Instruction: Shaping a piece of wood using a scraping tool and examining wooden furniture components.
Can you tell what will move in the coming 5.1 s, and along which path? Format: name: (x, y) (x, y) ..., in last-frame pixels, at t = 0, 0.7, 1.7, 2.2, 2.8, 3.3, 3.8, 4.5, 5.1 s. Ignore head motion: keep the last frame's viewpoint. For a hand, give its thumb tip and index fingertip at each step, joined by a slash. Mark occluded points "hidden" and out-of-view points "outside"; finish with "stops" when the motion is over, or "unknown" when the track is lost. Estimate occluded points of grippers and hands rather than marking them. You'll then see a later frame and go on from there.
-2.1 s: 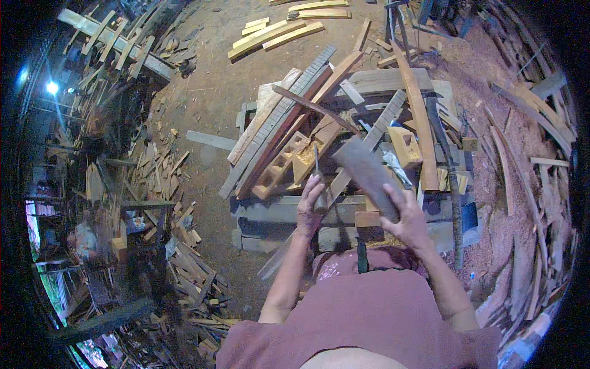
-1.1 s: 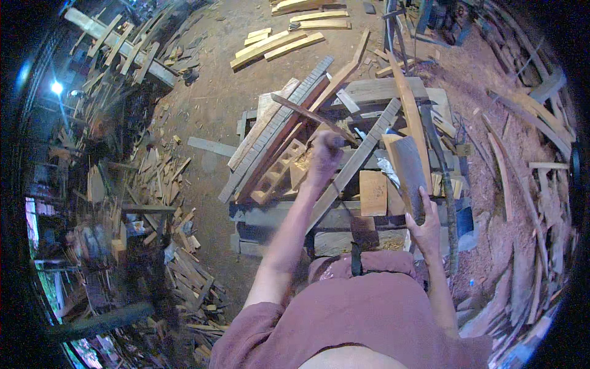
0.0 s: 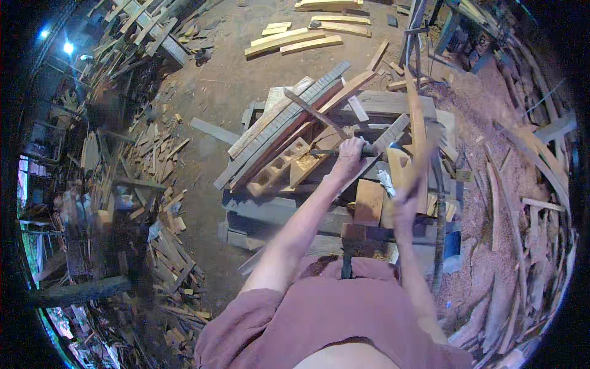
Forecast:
flat wooden block mallet: (417, 166) (433, 183) (396, 157) (376, 159) (427, 170) (436, 162) (372, 157) (416, 159) (446, 163)
wooden-handled chisel: (348, 150) (350, 146) (352, 147) (332, 153) (348, 145) (345, 142) (337, 150) (347, 149) (341, 147)
left hand: (362, 159)/(364, 145) (366, 154)/(365, 140) (368, 154)/(366, 141) (355, 156)/(358, 142) (363, 151)/(362, 136) (359, 146)/(356, 134) (359, 149)/(356, 136) (362, 157)/(362, 143) (357, 154)/(355, 139)
right hand: (390, 193)/(403, 179) (422, 207)/(442, 192) (383, 193)/(399, 170) (377, 192)/(394, 167) (413, 190)/(423, 182) (419, 185)/(432, 172) (374, 190)/(388, 164) (402, 191)/(423, 169) (425, 193)/(449, 173)

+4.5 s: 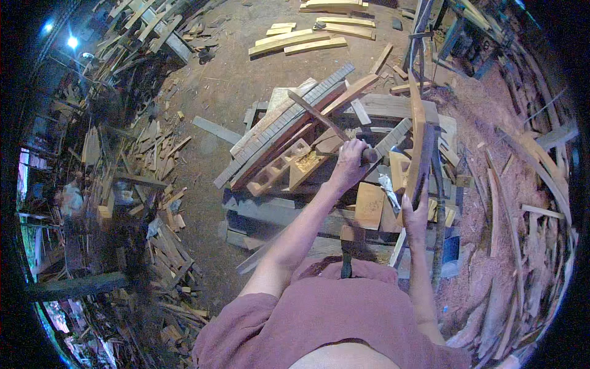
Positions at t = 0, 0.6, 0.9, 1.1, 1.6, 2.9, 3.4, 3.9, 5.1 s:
flat wooden block mallet: (419, 166) (448, 171) (414, 175) (394, 162) (428, 158) (384, 164) (429, 162) (381, 171) (417, 181)
right hand: (404, 198)/(425, 177) (427, 201)/(451, 182) (386, 204)/(409, 178) (381, 201)/(401, 173) (392, 193)/(408, 176) (381, 189)/(396, 172) (400, 185)/(406, 178) (380, 191)/(397, 173) (402, 204)/(418, 188)

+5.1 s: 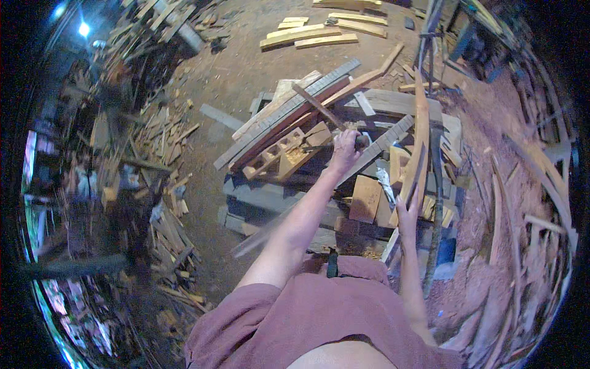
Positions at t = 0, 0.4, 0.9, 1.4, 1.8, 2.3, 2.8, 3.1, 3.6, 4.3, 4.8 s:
flat wooden block mallet: (413, 177) (413, 191) (398, 189) (221, 195) (248, 180) (211, 215) (238, 212) (261, 200) (220, 212) (200, 242) (233, 207)
wooden-handled chisel: (343, 144) (292, 136) (260, 156) (273, 161) (272, 156) (272, 168) (265, 171) (278, 162) (266, 173) (278, 171) (285, 167)
left hand: (358, 150)/(357, 136) (303, 131)/(298, 127) (265, 152)/(263, 149) (275, 171)/(265, 162) (266, 175)/(259, 158) (267, 172)/(269, 156) (261, 184)/(264, 173) (262, 189)/(263, 182) (260, 181)/(259, 174) (271, 189)/(277, 179) (280, 184)/(277, 173)
right hand: (397, 199)/(415, 184) (401, 214)/(418, 199) (381, 214)/(403, 196) (261, 230)/(244, 196) (273, 198)/(245, 187) (261, 220)/(225, 217) (276, 232)/(250, 213) (287, 239)/(275, 205) (261, 237)/(232, 213) (247, 228)/(218, 230) (273, 213)/(252, 191)

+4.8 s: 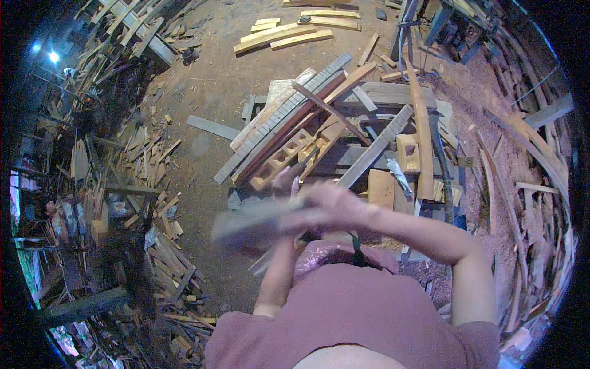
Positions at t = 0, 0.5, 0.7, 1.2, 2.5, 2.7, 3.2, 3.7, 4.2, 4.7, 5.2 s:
flat wooden block mallet: (263, 224) (350, 172) (423, 171) (443, 190) (460, 200) (457, 173) (437, 143) (384, 142) (414, 135) (432, 138) (426, 164)
wooden-handled chisel: (293, 172) (293, 158) (308, 128) (349, 118) (359, 136) (359, 139) (362, 131) (350, 135) (354, 139) (353, 139) (323, 141)
left hand: (293, 191)/(285, 179) (304, 155)/(298, 150) (321, 130)/(315, 124) (360, 122)/(357, 111) (368, 143)/(370, 131) (375, 144)/(374, 135) (380, 136)/(377, 124) (373, 137)/(370, 126) (371, 143)/(369, 133) (369, 143)/(368, 134) (336, 138)/(327, 132)
right hand: (307, 222)/(283, 202) (364, 220)/(368, 182) (413, 210)/(435, 180) (427, 225)/(449, 204) (444, 226)/(463, 209) (445, 207)/(465, 187) (410, 171)/(425, 158) (386, 162)/(396, 144) (398, 163)/(408, 146) (408, 156)/(422, 143) (419, 179)/(431, 168)

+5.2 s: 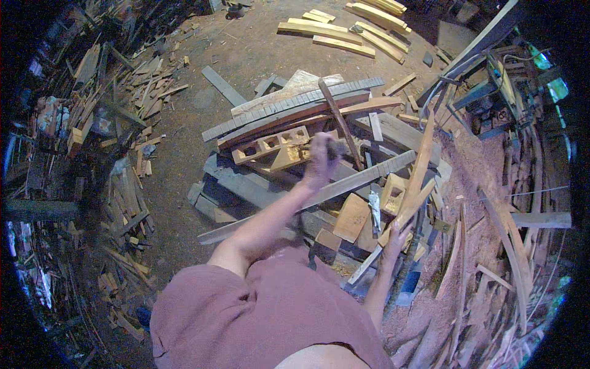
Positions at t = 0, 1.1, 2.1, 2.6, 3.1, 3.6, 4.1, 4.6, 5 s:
flat wooden block mallet: (408, 213) (398, 227) (395, 227) (393, 228) (386, 205) (278, 197) (259, 211) (312, 200) (380, 217)
wooden-handled chisel: (324, 148) (262, 145) (268, 147) (273, 148) (283, 162) (288, 165) (292, 176) (280, 199) (273, 162)
left hand: (338, 151)/(333, 141) (263, 142)/(261, 137) (279, 142)/(276, 142) (286, 147)/(284, 147) (293, 168)/(285, 160) (288, 211)/(289, 196) (298, 195)/(293, 171) (285, 203)/(288, 195) (278, 172)/(269, 159)
right hand: (395, 224)/(411, 219) (385, 241)/(404, 234) (382, 240)/(400, 231) (382, 241)/(399, 233) (361, 234)/(391, 217) (301, 225)/(288, 211) (293, 237)/(278, 222) (318, 245)/(327, 212) (357, 247)/(384, 228)

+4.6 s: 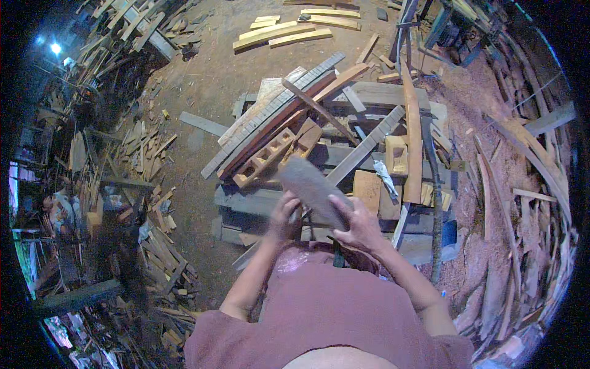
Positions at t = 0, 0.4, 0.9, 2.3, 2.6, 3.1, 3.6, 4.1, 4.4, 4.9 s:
flat wooden block mallet: (315, 192) (389, 182) (355, 176) (305, 195) (389, 181) (400, 182) (420, 176) (432, 178) (402, 183) (358, 176)
wooden-handled chisel: (290, 203) (268, 172) (284, 177) (292, 207) (294, 178) (282, 161) (328, 161) (324, 155) (331, 158) (316, 159)
left hand: (296, 204)/(295, 196) (277, 180)/(264, 171) (291, 186)/(279, 176) (307, 202)/(300, 191) (301, 188)/(293, 179) (290, 164)/(282, 150) (349, 167)/(343, 156) (345, 160)/(337, 146) (352, 163)/(345, 150) (347, 166)/(341, 151)
right hand: (338, 232)/(333, 198) (378, 219)/(397, 191) (354, 220)/(370, 184) (331, 230)/(325, 200) (377, 218)/(398, 190) (386, 220)/(409, 196) (400, 207)/(423, 190) (409, 209)/(436, 191) (372, 214)/(393, 191) (354, 209)/(373, 178)

